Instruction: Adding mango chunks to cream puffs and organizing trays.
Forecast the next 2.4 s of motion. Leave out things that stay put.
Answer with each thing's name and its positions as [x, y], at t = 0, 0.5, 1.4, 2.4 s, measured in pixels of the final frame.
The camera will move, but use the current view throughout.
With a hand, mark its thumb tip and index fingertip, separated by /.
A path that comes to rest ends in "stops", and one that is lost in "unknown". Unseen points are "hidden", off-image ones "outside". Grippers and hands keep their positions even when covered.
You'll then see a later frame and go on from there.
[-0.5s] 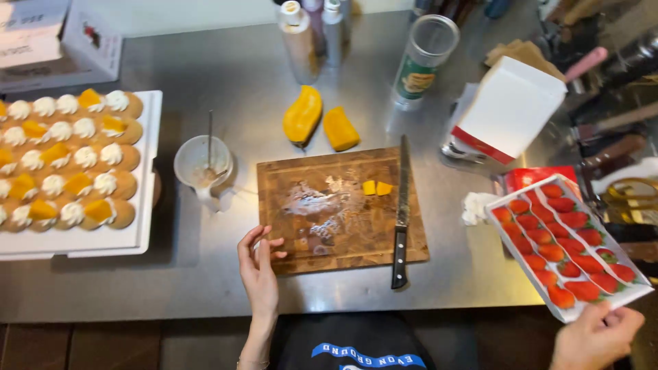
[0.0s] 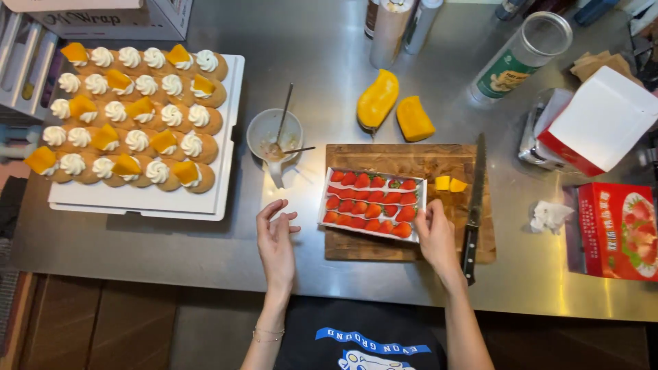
red printed strawberry box lid: [621, 230] [621, 230] outside outside
white box of loose strawberries: hidden hidden [583, 244] [529, 192]
left hand: [283, 216]/[281, 202] [351, 203]/[356, 189] [571, 246]/[551, 228] [492, 219]/[485, 223]
right hand: [422, 210]/[428, 216] [612, 258]/[611, 267] [644, 244]/[647, 235] [583, 238]/[565, 227]

